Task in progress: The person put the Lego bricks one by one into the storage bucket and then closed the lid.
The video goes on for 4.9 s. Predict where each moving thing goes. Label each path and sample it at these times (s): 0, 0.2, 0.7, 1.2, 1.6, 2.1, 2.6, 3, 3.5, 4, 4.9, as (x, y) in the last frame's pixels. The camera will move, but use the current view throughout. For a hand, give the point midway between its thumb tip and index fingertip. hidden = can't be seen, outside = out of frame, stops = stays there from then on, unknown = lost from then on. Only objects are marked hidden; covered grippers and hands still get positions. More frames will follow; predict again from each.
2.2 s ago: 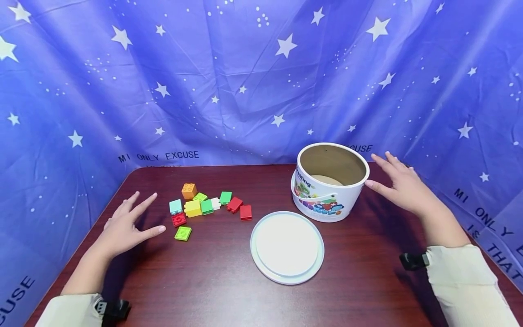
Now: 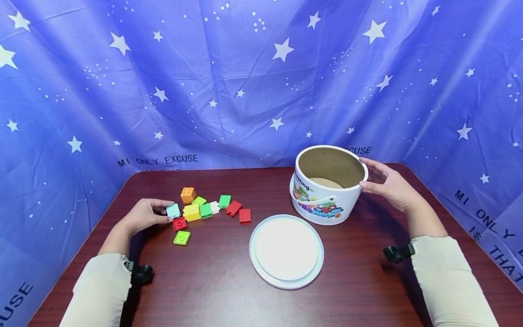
light blue Lego brick: (173, 211) (173, 210) (176, 203) (186, 199) (198, 194) (220, 193) (240, 188) (258, 184) (276, 175) (299, 167) hidden
left hand: (176, 213) (175, 212) (178, 204) (188, 201) (200, 197) (223, 197) (241, 191) (260, 186) (279, 177) (302, 169) (304, 163)

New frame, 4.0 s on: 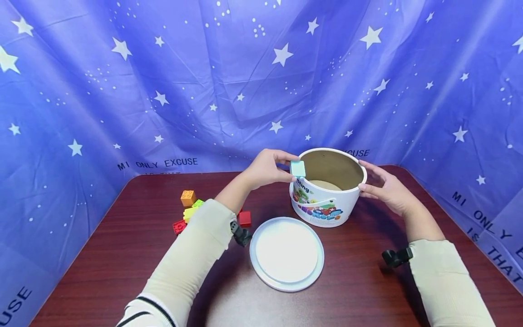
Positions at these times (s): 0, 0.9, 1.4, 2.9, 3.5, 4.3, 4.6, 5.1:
left hand: (302, 171) (304, 165) (294, 171) (264, 190) (244, 197) (215, 206) (203, 209) (187, 215)

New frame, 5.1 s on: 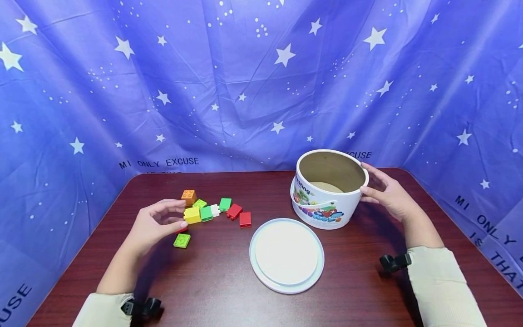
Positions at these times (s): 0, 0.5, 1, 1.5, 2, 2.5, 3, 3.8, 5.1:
red Lego brick: (182, 229) (182, 229) (182, 229) (180, 226) (178, 221) (177, 213) (182, 207) (207, 202) (251, 184)
left hand: (187, 215) (175, 218) (174, 225) (182, 230) (180, 224) (177, 215) (183, 210) (206, 205) (252, 186)

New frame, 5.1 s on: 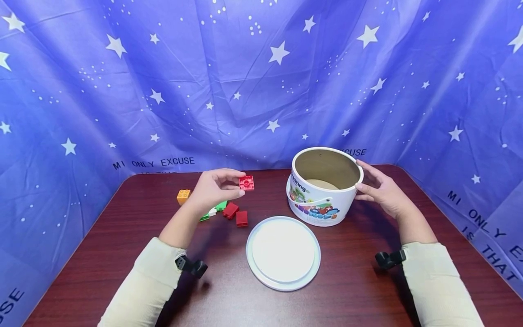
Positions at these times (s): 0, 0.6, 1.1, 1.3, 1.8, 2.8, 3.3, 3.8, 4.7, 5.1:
red Lego brick: (247, 183) (268, 174) (291, 166) (298, 164) (308, 180) hidden hidden hidden hidden hidden
left hand: (248, 185) (269, 176) (294, 167) (301, 164) (309, 156) (293, 163) (283, 171) (271, 175) (243, 189) (235, 197)

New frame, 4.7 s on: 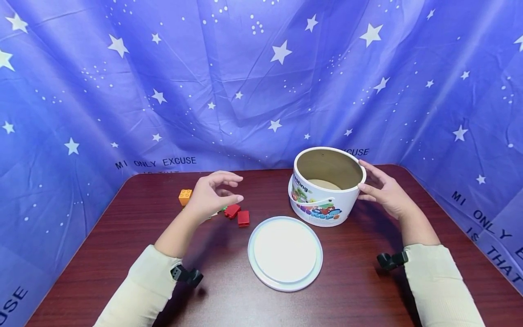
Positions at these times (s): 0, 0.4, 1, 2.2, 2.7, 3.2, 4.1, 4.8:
lime green Lego brick: (180, 240) (180, 240) (180, 240) (180, 240) (181, 240) (179, 238) (187, 227) (202, 219)
left hand: (245, 190) (237, 197) (216, 209) (182, 231) (183, 240) (184, 242) (190, 232) (204, 225)

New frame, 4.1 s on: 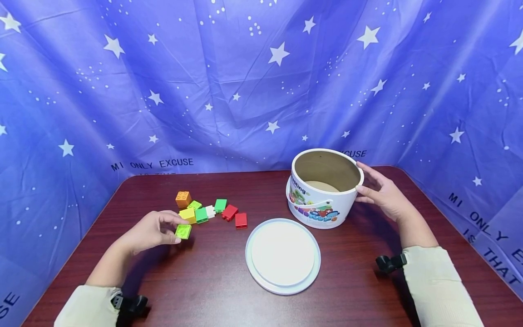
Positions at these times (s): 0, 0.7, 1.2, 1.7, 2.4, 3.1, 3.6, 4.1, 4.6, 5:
lime green Lego brick: (183, 231) (198, 222) (210, 216) (219, 211) (240, 205) (265, 194) (282, 181) (300, 175) (310, 168) hidden
left hand: (187, 235) (201, 227) (214, 219) (224, 215) (244, 209) (269, 197) (289, 184) (305, 177) (313, 169) (310, 166)

